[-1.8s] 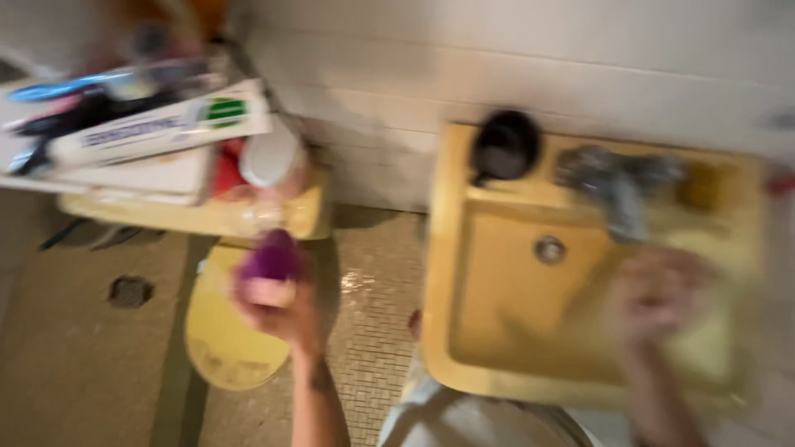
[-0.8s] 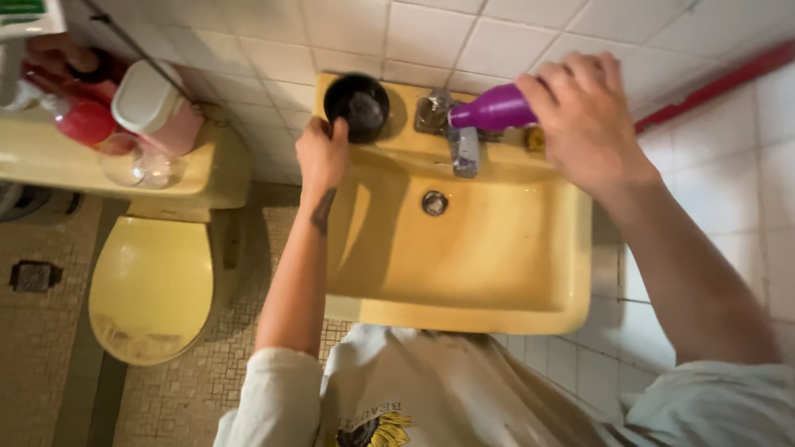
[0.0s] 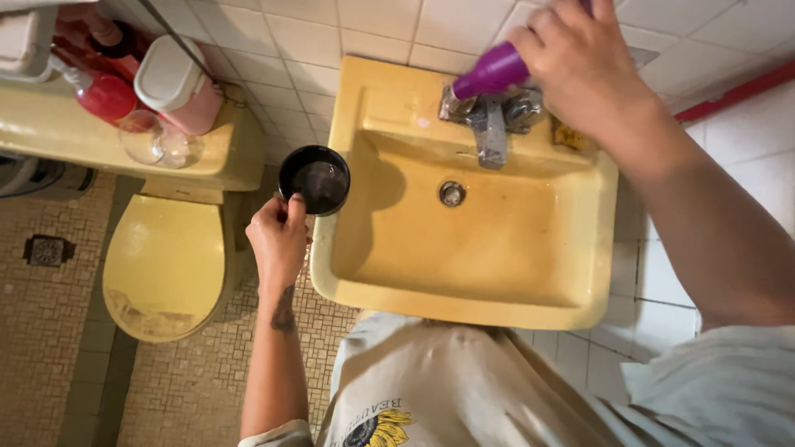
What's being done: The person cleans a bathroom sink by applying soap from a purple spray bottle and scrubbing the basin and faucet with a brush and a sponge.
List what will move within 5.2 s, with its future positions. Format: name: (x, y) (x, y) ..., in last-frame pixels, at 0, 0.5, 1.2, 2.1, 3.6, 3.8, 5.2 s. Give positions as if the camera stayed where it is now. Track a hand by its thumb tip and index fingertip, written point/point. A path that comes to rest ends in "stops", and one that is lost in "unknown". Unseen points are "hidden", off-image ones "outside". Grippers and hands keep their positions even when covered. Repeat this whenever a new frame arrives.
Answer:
purple soap bottle: (506, 67) (577, 102) (604, 71) (662, 185) (543, 309) (462, 290) hidden
black cup with handle: (314, 180) (334, 135) (351, 73) (388, 100) (388, 100) (388, 100) hidden
yellow sponge: (570, 135) (570, 135) (570, 135) (577, 110) (400, 220) (375, 222) (299, 262)
left hand: (297, 194)/(298, 221) (315, 144)/(315, 167) (342, 89)/(319, 93) (556, 103)/(560, 101) (388, 232)/(384, 228) (366, 231)/(361, 228) (294, 275)/(288, 269)
right hand: (548, 61)/(524, 41) (635, 97)/(611, 74) (620, 90)/(627, 63) (686, 189)/(688, 176) (572, 308)/(562, 292) (493, 291)/(485, 276) unknown

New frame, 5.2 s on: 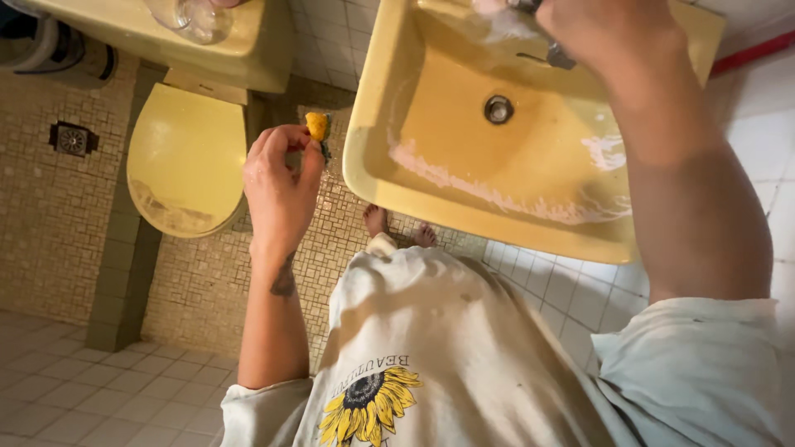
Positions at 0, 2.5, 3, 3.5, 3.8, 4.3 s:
purple soap bottle: hidden hidden hidden outside (573, 8) (728, 48)
black cup with handle: hidden outside outside (301, 18) (337, 21) (378, 26)
yellow sponge: (318, 128) hidden (314, 53) (286, 98) (312, 101) (341, 103)
left hand: (310, 143)/(305, 136) outside (310, 7)/(314, 15) (281, 46)/(289, 68) (311, 51)/(314, 76) (346, 53)/(351, 75)

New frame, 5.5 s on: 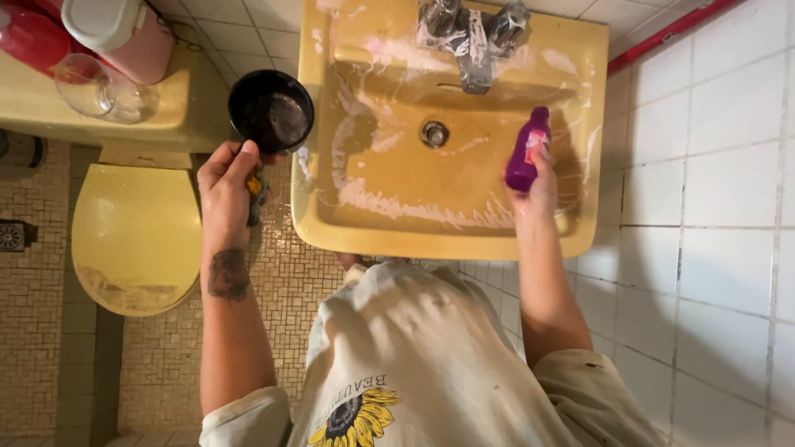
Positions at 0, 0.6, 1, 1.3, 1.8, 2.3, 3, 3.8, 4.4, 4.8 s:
purple soap bottle: (528, 153) (473, 141) (488, 162) (421, 211) (467, 227) (404, 217) (672, 215) (444, 141) (324, 52) outside
black cup with handle: (271, 110) (262, 100) (277, 102) (287, 99) (290, 107) (272, 132) (367, 107) (263, 152) (224, 224) (195, 202)
yellow sponge: (256, 187) (248, 179) (257, 180) (265, 177) (273, 189) (264, 216) (336, 187) (266, 244) (253, 308) (220, 287)
left hand: (250, 143)/(256, 160) (242, 135)/(248, 154) (253, 135)/(258, 154) (262, 133)/(270, 151) (268, 144)/(278, 161) (255, 170)/(264, 188) (339, 140)/(341, 162) (249, 199)/(259, 218) (222, 270)/(241, 276) (192, 247)/(211, 257)
right hand: (536, 147)/(533, 146) (476, 144)/(478, 145) (487, 153)/(485, 152) (457, 220)/(437, 189) (491, 236)/(471, 210) (436, 207)/(404, 195) (697, 228)/(683, 200) (471, 135)/(444, 121) (365, 55)/(333, 41) outside

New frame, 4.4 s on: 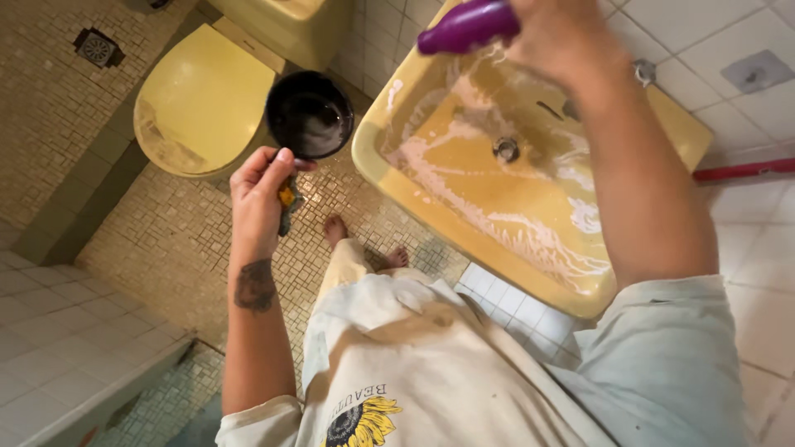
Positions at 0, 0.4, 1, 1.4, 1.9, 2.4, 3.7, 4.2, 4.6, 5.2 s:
purple soap bottle: (475, 25) outside (466, 25) (321, 27) outside outside outside stops
black cup with handle: (309, 114) (311, 95) (267, 79) (218, 100) (216, 100) (181, 49) outside outside outside outside
yellow sponge: (287, 197) (272, 165) (197, 123) (140, 123) (114, 95) (84, 30) outside outside (242, 60) (277, 125)
left hand: (284, 149)/(294, 165) (272, 119)/(280, 136) (192, 78)/(207, 86) (133, 87)/(151, 95) (110, 61)/(128, 70) outside/(96, 7) outside outside (225, 36)/(232, 25) (268, 135)/(267, 121)
right hand: (508, 47)/(488, 20) outside (376, 24)/outside outside outside outside (239, 50)/(239, 47) (221, 23)/(222, 18) (238, 73)/(251, 44) (268, 135)/(284, 104)

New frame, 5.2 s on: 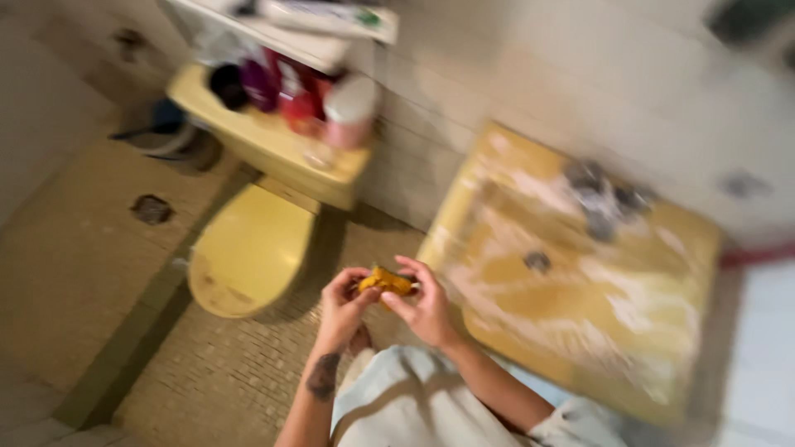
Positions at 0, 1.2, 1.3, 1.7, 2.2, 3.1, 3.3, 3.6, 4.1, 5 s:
yellow sponge: (389, 282) (371, 335) (361, 332) (361, 322) (377, 323) (363, 355) (392, 344) (450, 324) (477, 308) (473, 273)
blue scrub brush: hidden hidden hidden hidden (473, 226) (405, 353) (460, 324) (575, 286) (591, 256) (588, 254)
left hand: (377, 289)/(373, 276) (368, 336)/(363, 328) (360, 336)/(355, 328) (362, 324)/(360, 313) (377, 327)/(377, 316) (359, 355)/(362, 342) (385, 342)/(390, 329) (443, 319)/(453, 309) (469, 300)/(479, 289) (466, 271)/(478, 261)
right hand: (390, 296)/(399, 264) (385, 336)/(380, 324) (381, 334)/(377, 322) (416, 283)/(421, 274) (474, 220)/(469, 229) (417, 401)/(411, 387) (476, 381)/(471, 372) (577, 335)/(597, 310) (591, 293)/(600, 266) (622, 298)/(624, 275)

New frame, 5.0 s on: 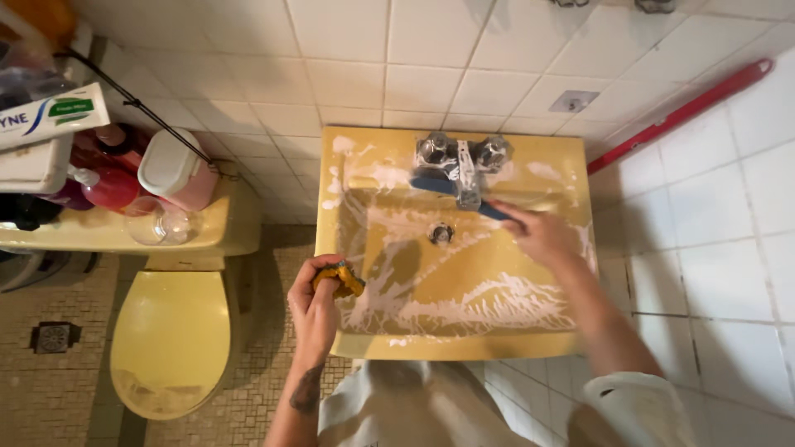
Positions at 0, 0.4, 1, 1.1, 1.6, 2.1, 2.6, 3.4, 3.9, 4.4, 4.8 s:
yellow sponge: (339, 278) (387, 274) (418, 280) (424, 277) (415, 279) (415, 270) (424, 273) (407, 267) (392, 271) (399, 266) (404, 264)
blue scrub brush: (466, 197) (494, 195) (563, 182) (551, 184) (559, 187) (526, 185) (529, 201) (520, 223) (488, 217) (483, 216) (492, 205)
left hand: (330, 279)/(340, 263) (378, 272)/(387, 257) (412, 278)/(422, 262) (416, 276)/(426, 259) (408, 277)/(417, 262) (407, 270)/(418, 255) (415, 269)/(426, 253) (399, 265)/(411, 250) (383, 266)/(395, 252) (389, 264)/(405, 250) (396, 261)/(411, 247)
right hand: (512, 226)/(505, 203) (537, 213)/(527, 192) (593, 201)/(585, 183) (589, 197)/(580, 179) (592, 213)/(586, 198) (542, 223)/(544, 204) (541, 226)/(543, 209) (528, 247)/(512, 242) (491, 229)/(471, 239) (485, 227)/(465, 238) (492, 220)/(473, 233)

